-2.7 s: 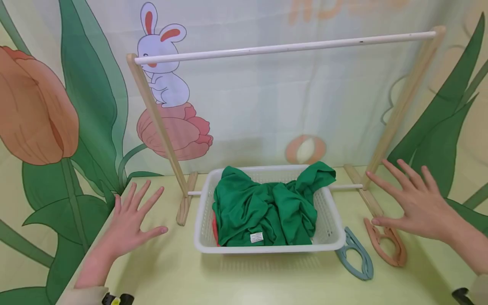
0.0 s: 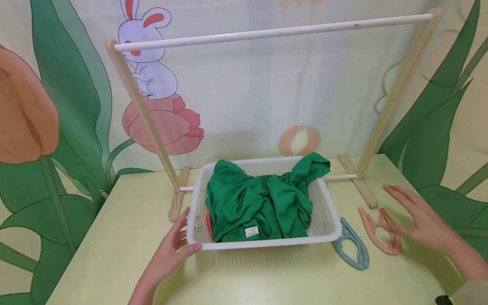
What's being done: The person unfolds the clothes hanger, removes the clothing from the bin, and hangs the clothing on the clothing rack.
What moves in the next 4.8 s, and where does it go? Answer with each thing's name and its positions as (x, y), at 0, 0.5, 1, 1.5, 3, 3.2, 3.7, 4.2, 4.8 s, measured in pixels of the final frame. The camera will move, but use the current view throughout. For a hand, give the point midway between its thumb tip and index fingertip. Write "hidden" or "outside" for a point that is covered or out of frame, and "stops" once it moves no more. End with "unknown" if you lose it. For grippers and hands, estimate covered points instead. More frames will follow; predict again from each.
pink folding clothes hanger: (382, 233) (382, 233) (382, 233) (384, 235) (340, 175) (329, 174) (309, 175) (294, 177) (281, 181)
left hand: (200, 219) (200, 219) (199, 218) (200, 218) (199, 218) (199, 219) (199, 219) (200, 219) (204, 190)
right hand: (374, 203) (374, 209) (371, 212) (371, 212) (342, 153) (331, 152) (315, 150) (306, 150) (293, 155)

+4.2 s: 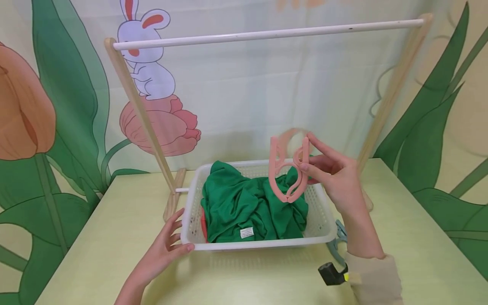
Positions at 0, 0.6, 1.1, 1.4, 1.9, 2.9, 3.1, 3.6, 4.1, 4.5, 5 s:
pink folding clothes hanger: (288, 175) (275, 180) (269, 181) (267, 186) (265, 186) (263, 184) (262, 184) (263, 184) (260, 182) (256, 189) (253, 180)
left hand: (194, 220) (199, 190) (239, 161) (250, 161) (251, 161) (246, 160) (243, 159) (233, 155) (221, 158) (220, 160) (206, 161)
right hand: (301, 150) (288, 154) (282, 157) (278, 159) (277, 160) (278, 158) (280, 157) (293, 151) (302, 150) (291, 166) (292, 179)

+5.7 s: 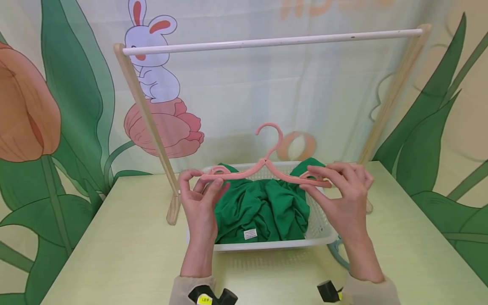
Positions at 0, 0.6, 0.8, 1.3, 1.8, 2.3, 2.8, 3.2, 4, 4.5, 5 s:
pink folding clothes hanger: (265, 163) (267, 165) (263, 169) (253, 179) (251, 180) (252, 184) (248, 184) (251, 189) (246, 189) (240, 188) (229, 180)
left hand: (214, 174) (227, 178) (232, 184) (242, 192) (239, 193) (239, 195) (235, 194) (236, 198) (231, 199) (226, 199) (219, 192)
right hand: (300, 176) (301, 177) (299, 179) (289, 186) (288, 189) (290, 192) (300, 184) (300, 174) (317, 174) (311, 185) (320, 190)

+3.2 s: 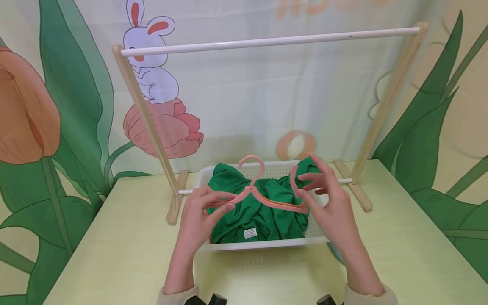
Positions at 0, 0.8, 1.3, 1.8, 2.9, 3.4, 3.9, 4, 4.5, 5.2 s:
pink folding clothes hanger: (251, 188) (245, 189) (240, 188) (228, 180) (236, 185) (244, 189) (249, 192) (249, 192) (259, 191) (259, 192)
left hand: (236, 198) (231, 199) (226, 199) (219, 192) (225, 197) (232, 200) (237, 202) (238, 202) (234, 201) (223, 199)
right hand: (299, 173) (316, 173) (310, 184) (319, 188) (324, 202) (318, 198) (303, 206) (305, 206) (312, 204) (313, 204)

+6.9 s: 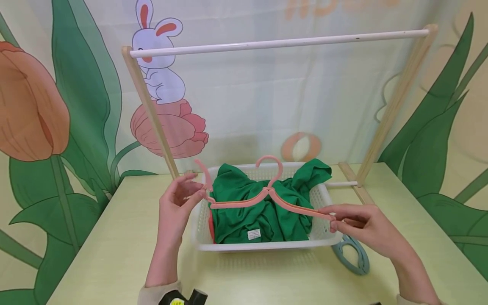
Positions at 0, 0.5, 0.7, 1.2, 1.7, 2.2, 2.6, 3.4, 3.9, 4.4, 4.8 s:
pink folding clothes hanger: (268, 191) (262, 200) (263, 200) (272, 194) (273, 196) (273, 193) (277, 187) (274, 184) (271, 167) (275, 163) (287, 148)
left hand: (204, 179) (203, 172) (196, 173) (190, 185) (191, 190) (190, 191) (191, 195) (203, 198) (205, 185) (212, 185) (212, 190)
right hand: (322, 214) (316, 222) (318, 222) (327, 222) (329, 223) (328, 222) (329, 221) (322, 209) (315, 188) (317, 181) (326, 171)

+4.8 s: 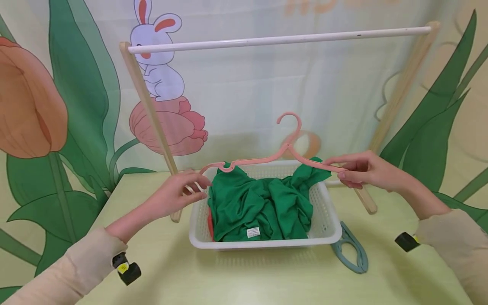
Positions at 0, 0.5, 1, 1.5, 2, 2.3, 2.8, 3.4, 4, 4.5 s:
pink folding clothes hanger: (287, 147) (288, 140) (285, 143) (295, 133) (299, 131) (297, 133) (306, 126) (300, 130) (297, 136) (302, 136)
left hand: (211, 188) (235, 222) (227, 223) (228, 200) (228, 180) (226, 182) (209, 155) (226, 178) (230, 189) (221, 181)
right hand: (326, 170) (327, 166) (326, 168) (333, 164) (336, 162) (333, 163) (341, 160) (336, 163) (333, 169) (336, 169)

